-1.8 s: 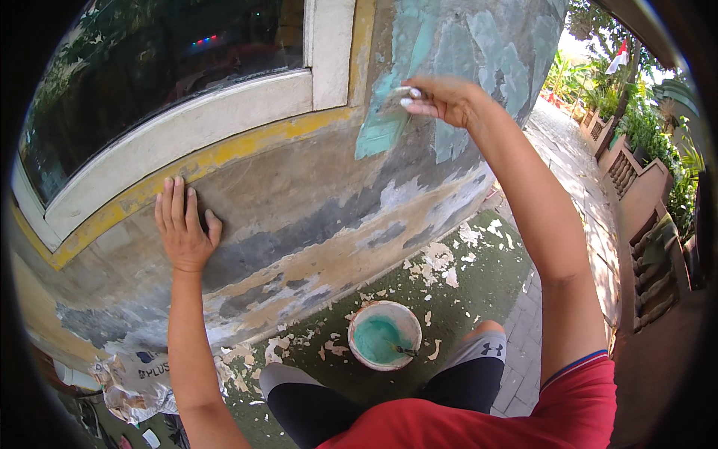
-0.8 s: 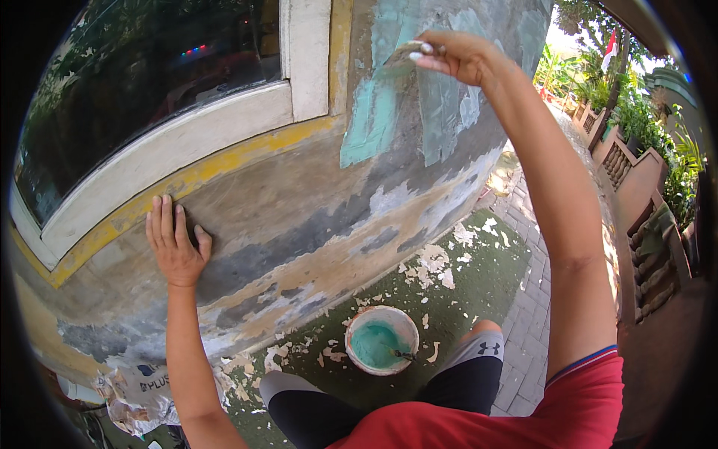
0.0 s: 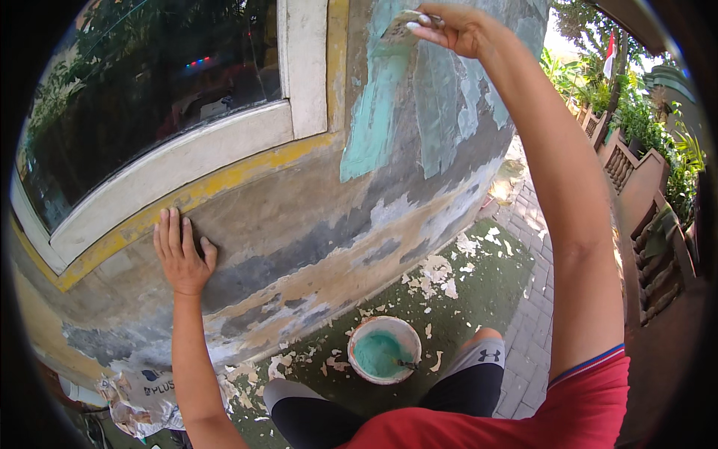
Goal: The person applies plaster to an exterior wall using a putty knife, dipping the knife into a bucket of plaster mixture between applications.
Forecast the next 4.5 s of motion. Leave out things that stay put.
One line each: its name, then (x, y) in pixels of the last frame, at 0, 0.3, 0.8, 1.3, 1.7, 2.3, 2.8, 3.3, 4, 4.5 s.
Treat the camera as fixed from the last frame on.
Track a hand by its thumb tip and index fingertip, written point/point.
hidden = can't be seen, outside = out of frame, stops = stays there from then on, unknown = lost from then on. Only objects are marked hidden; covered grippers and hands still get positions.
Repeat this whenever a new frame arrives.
wide putty knife: (401, 27) (416, 76) (388, 95) (388, 48) outside (380, 64) (397, 19) (395, 2) (393, 33) (399, 39)
right hand: (413, 5)/(410, 12) (432, 54)/(429, 62) (409, 78)/(402, 78) (391, 47)/(403, 37) outside (383, 55)/(403, 48) (410, 13)/(426, 7) outside (398, 24)/(413, 18) (409, 33)/(423, 23)

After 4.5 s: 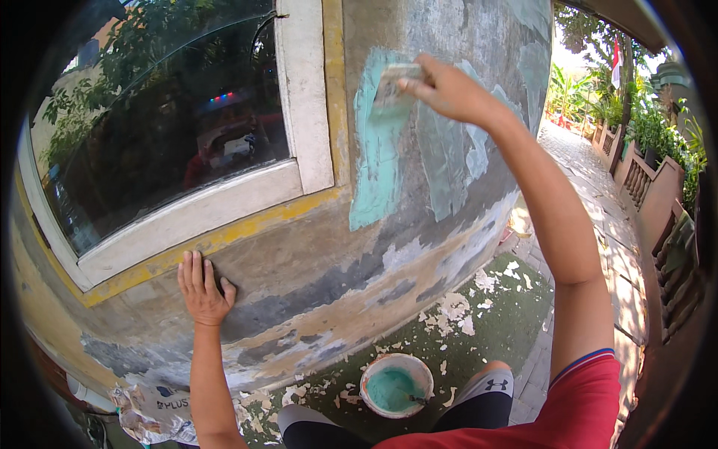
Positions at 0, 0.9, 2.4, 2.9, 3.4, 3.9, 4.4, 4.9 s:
wide putty knife: (394, 91) (393, 108) (396, 174) (402, 122) (378, 217) (393, 191) (385, 63) (378, 147)
right hand: (401, 85)/(416, 71) (397, 104)/(414, 96) (405, 173)/(420, 175) (412, 123)/(430, 119) (385, 218)/(397, 205) (397, 192)/(410, 179) (400, 46)/(416, 39) (383, 140)/(401, 130)

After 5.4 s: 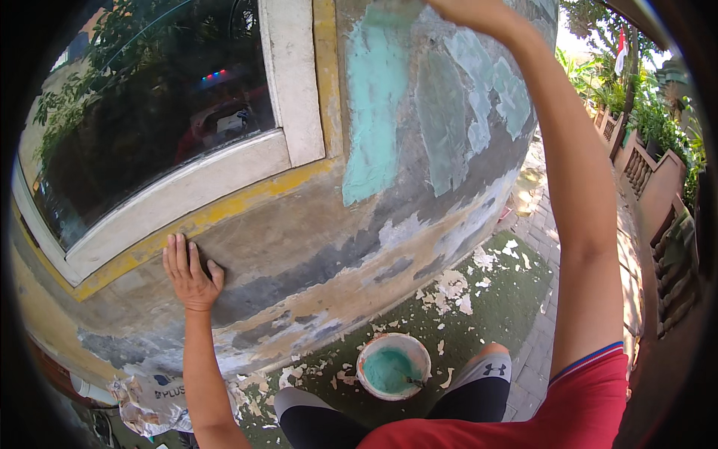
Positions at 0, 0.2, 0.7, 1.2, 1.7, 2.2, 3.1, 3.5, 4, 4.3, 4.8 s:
wide putty knife: (394, 10) (404, 158) (400, 20) (398, 203) (405, 303) (405, 300) (399, 208) (406, 203) (403, 203) (396, 266) (388, 361)
left hand: (205, 260)/(192, 241) (209, 259)/(196, 239) (206, 259)/(193, 239) (207, 258)/(194, 238) (207, 255)/(194, 238) (206, 255)/(195, 236) (206, 256)/(195, 237) (206, 254)/(195, 235) (207, 253)/(195, 234) (211, 250)/(198, 233) (199, 246)/(186, 234)
right hand: outside (410, 159)/(422, 145) (405, 12)/(419, 4) (406, 201)/(420, 190) (414, 313)/(413, 298) (417, 306)/(420, 295) (377, 231)/(392, 211) (389, 222)/(408, 200) (384, 222)/(405, 199) (398, 286)/(404, 267) (392, 362)/(393, 362)

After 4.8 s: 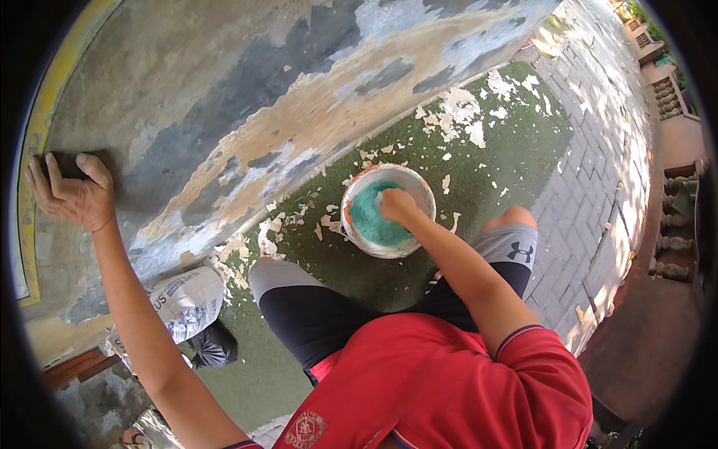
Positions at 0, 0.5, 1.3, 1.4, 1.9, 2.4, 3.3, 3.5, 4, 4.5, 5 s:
wide putty knife: (379, 202) (370, 207) (396, 202) (399, 181) (442, 1) outside outside outside outside outside outside
right hand: (384, 204)/(386, 204) (375, 212)/(376, 211) (404, 195)/(402, 197) (410, 171)/(402, 172) (453, 8)/(454, 12) (343, 22)/outside outside (344, 30)/outside (342, 31)/outside (328, 24)/outside (336, 7)/outside

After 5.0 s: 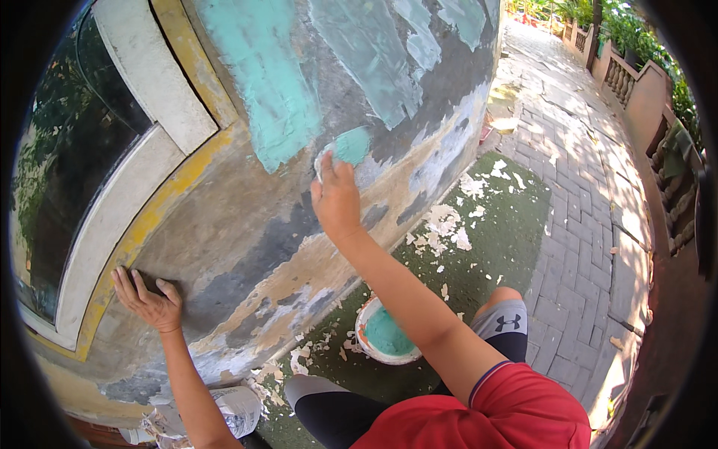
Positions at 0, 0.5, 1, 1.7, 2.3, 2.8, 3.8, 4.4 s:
wide putty knife: (328, 158) (349, 154) (368, 145) (340, 153) (341, 157) (357, 171) (318, 213) (319, 213)
right hand: (315, 185)/(328, 155) (342, 173)/(354, 143) (355, 169)/(371, 138) (327, 176)/(340, 145) (326, 184)/(337, 151) (345, 192)/(359, 163) (322, 242)/(325, 210) (326, 237)/(329, 206)

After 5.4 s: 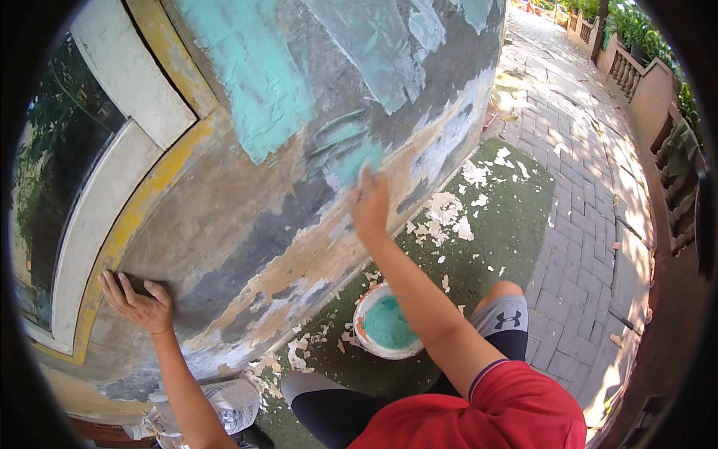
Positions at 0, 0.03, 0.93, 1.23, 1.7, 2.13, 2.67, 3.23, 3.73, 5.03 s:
wide putty knife: (362, 174) (350, 183) (365, 211) (356, 179) (382, 173) (340, 206) (311, 195) (263, 199) (345, 135) (356, 188)
right hand: (355, 189)/(368, 165) (343, 199)/(355, 173) (358, 222)/(365, 201) (350, 197)/(359, 176) (373, 186)/(388, 163) (329, 224)/(347, 189) (308, 217)/(325, 176) (268, 232)/(275, 183) (338, 162)/(352, 127) (358, 209)/(367, 185)

